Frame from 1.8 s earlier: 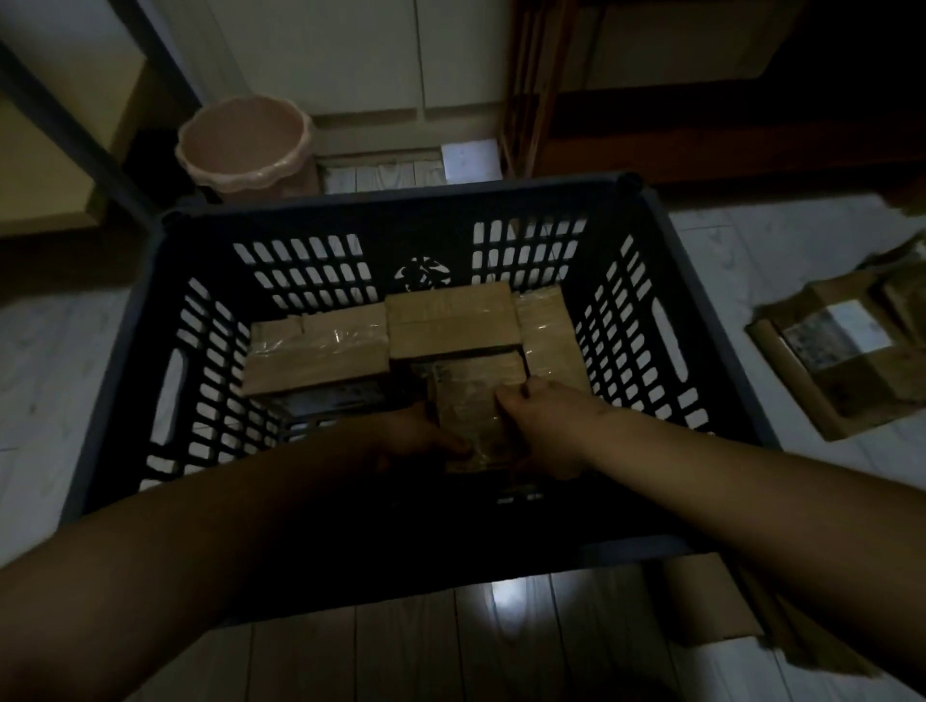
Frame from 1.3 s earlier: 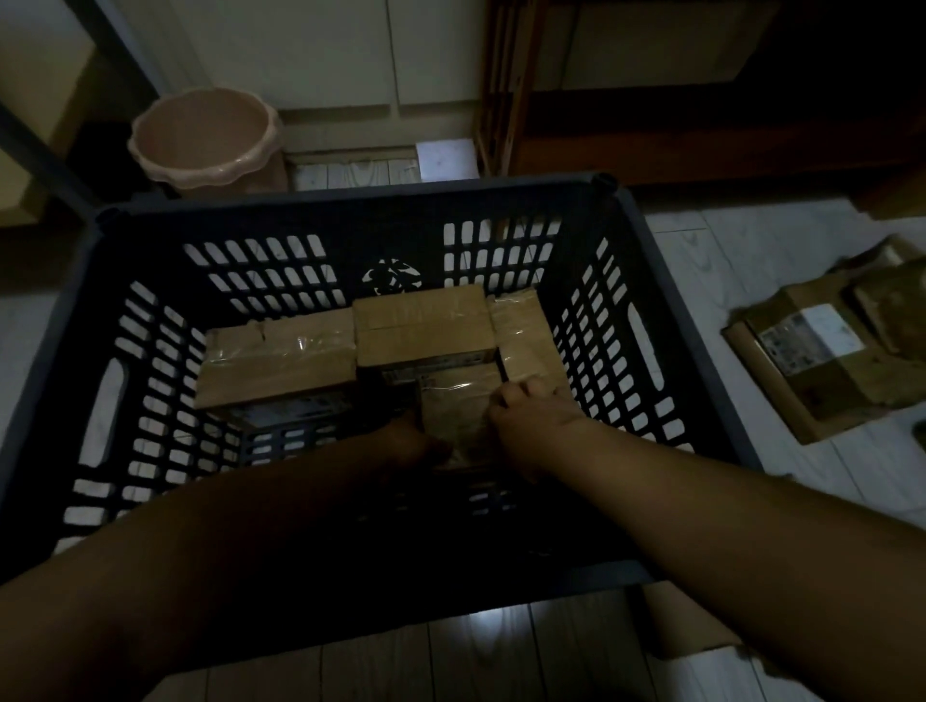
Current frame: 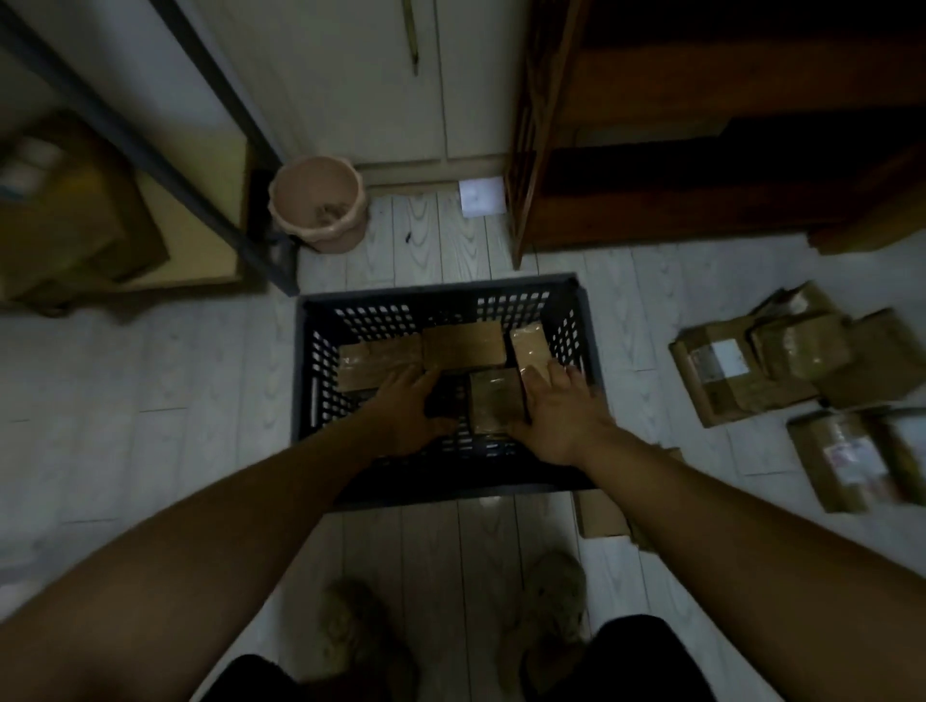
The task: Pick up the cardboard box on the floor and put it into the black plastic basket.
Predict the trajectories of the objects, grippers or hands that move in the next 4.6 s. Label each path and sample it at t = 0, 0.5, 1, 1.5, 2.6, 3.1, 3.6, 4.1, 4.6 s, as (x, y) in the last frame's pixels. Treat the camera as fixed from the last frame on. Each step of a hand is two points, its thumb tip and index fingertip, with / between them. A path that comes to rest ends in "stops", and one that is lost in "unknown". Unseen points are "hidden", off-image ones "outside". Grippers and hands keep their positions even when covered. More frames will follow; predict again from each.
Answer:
small box wrapped in shiny tape: (803, 347) (803, 347) (803, 347) (803, 347) (803, 347) (803, 347) (790, 344) (825, 323) outside
left hand: (464, 419)/(437, 365) outside/(353, 371) unknown
right hand: (501, 420)/(527, 357) outside unknown

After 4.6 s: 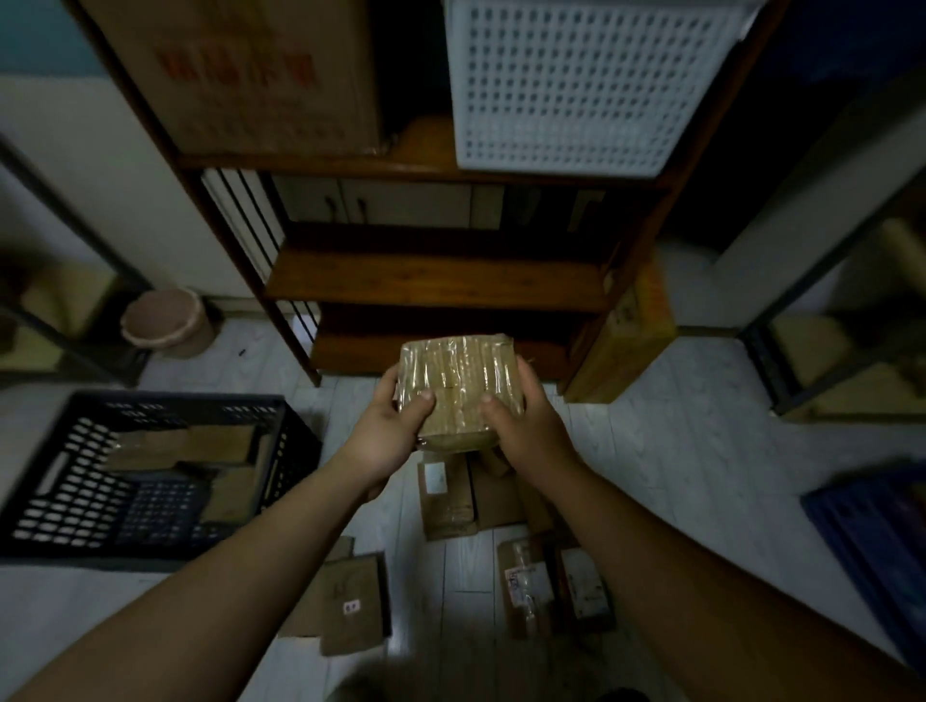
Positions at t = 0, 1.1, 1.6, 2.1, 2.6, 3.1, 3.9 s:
small box wrapped in shiny tape: (459, 389) hidden hidden outside outside (5, 482) (171, 488)

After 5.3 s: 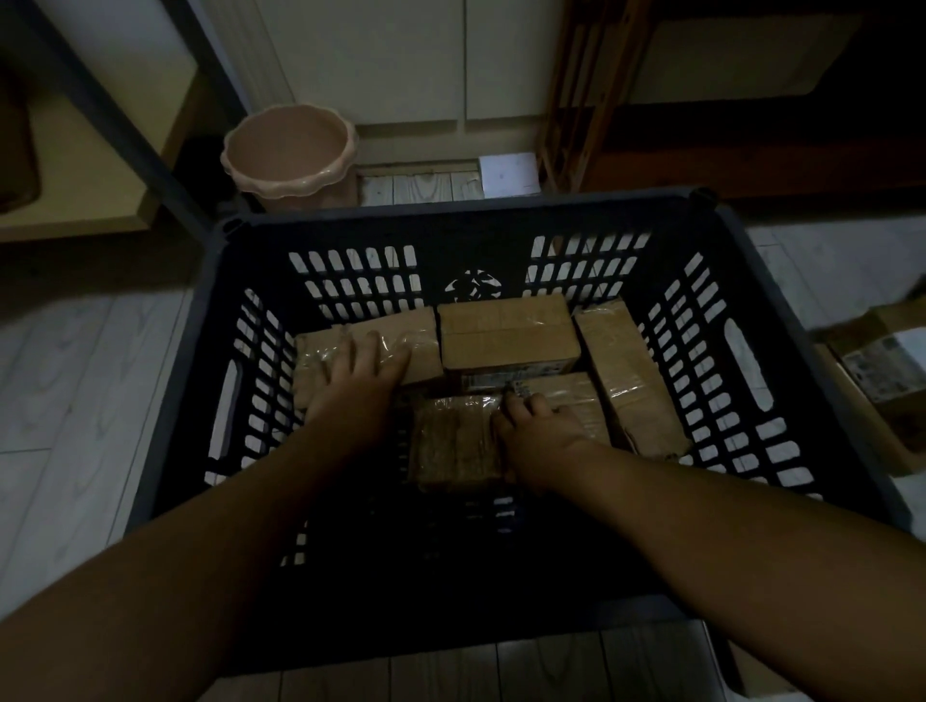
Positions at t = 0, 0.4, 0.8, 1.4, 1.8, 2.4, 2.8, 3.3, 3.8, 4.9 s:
left hand: (415, 416)/(406, 336) (387, 410)/(394, 340) (381, 397)/(372, 329) unknown
right hand: (505, 469)/(493, 407) (515, 407)/(512, 332) (526, 413)/(534, 329) unknown

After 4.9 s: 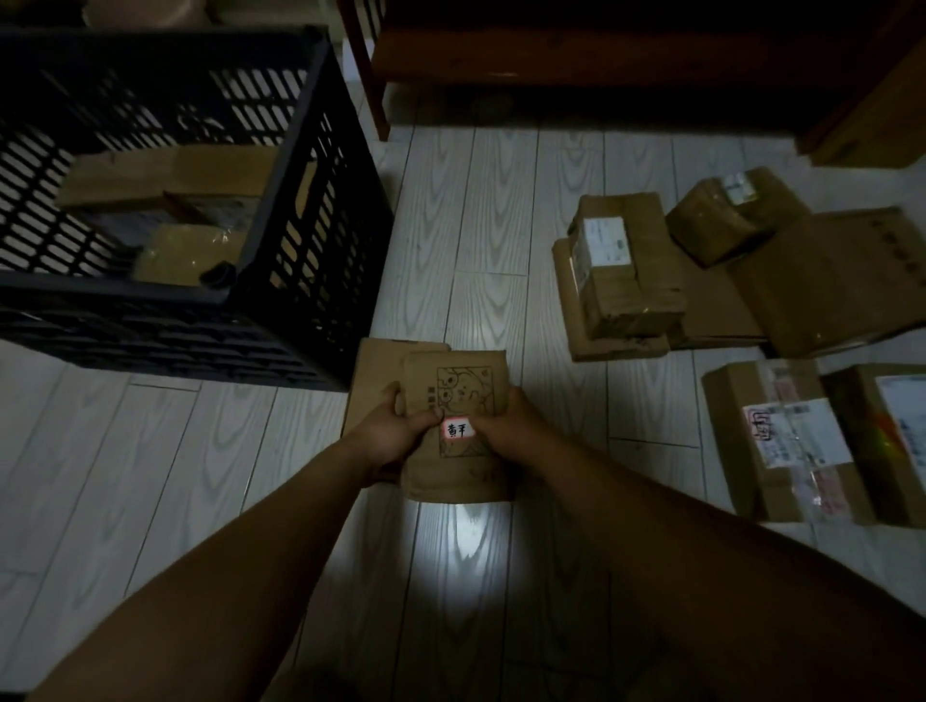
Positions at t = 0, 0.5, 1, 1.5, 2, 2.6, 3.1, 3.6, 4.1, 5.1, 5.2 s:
flat cardboard box with red-edged sticker: (456, 424) (465, 221) hidden hidden hidden hidden (10, 165) (189, 282) (223, 307) (200, 284) (200, 284)
left hand: (444, 411)/(421, 387) (374, 129)/(353, 147) unknown
right hand: (460, 419)/(474, 393) (518, 84)/(536, 119) unknown

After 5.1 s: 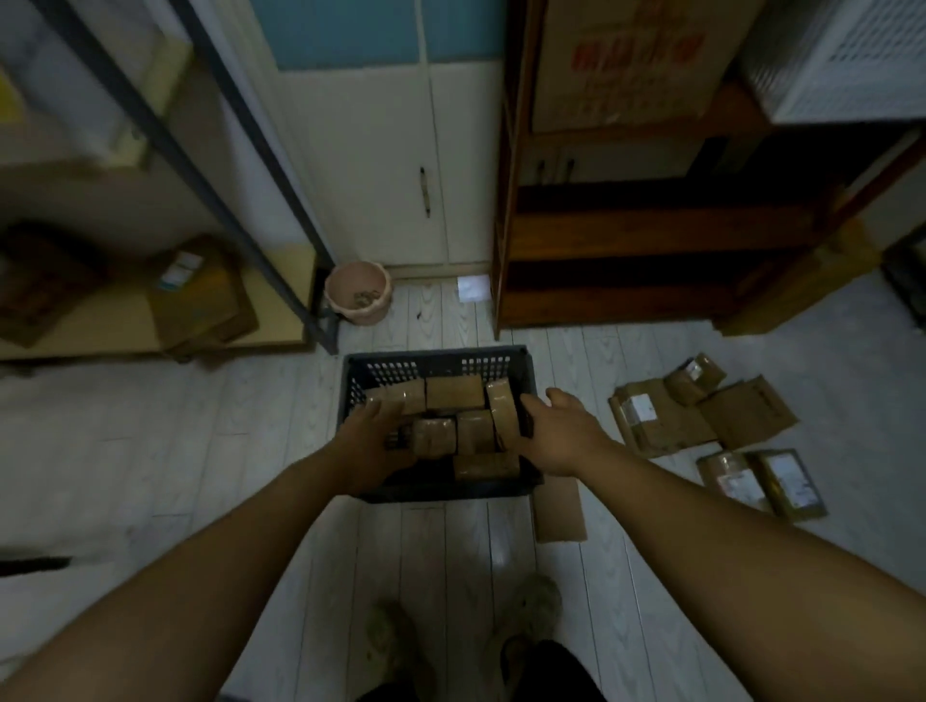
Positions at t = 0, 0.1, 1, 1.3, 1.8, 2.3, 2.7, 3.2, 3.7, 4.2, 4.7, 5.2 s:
square cardboard box with black Chinese print: (747, 411) (747, 411) (747, 411) (747, 411) (747, 411) (747, 411) (747, 411) (747, 411) (738, 413) (762, 404) outside outside
left hand: (419, 458)/(413, 400) (405, 454)/(391, 389) (890, 669)/(853, 445) outside outside outside outside (834, 392)/(787, 367) (760, 414)/(748, 405) (789, 409)/(757, 391) outside outside
right hand: (505, 440)/(520, 391) (519, 440)/(529, 389) outside outside outside outside outside (869, 381)/(854, 354) (770, 410)/(769, 404) (811, 397)/(810, 382) outside outside

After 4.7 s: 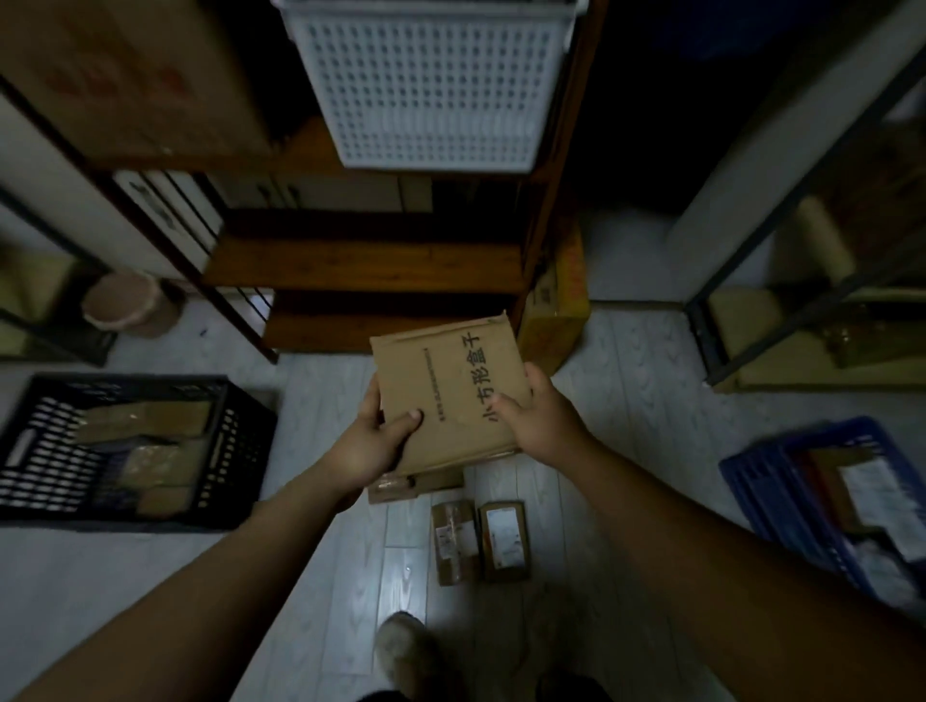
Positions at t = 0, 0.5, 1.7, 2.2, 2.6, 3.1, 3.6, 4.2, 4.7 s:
square cardboard box with black Chinese print: (449, 394) (291, 465) outside outside outside (15, 437) (82, 458) (81, 460) (85, 467)
left hand: (418, 407)/(396, 367) (172, 572)/(133, 480) outside outside outside outside (34, 483)/(51, 460) (29, 488)/(55, 459) (50, 494)/(76, 460)
right hand: (492, 393)/(501, 368) (310, 652)/(351, 419) outside outside outside outside/(7, 424) (64, 485)/(85, 453) (63, 488)/(84, 443) (74, 491)/(92, 447)

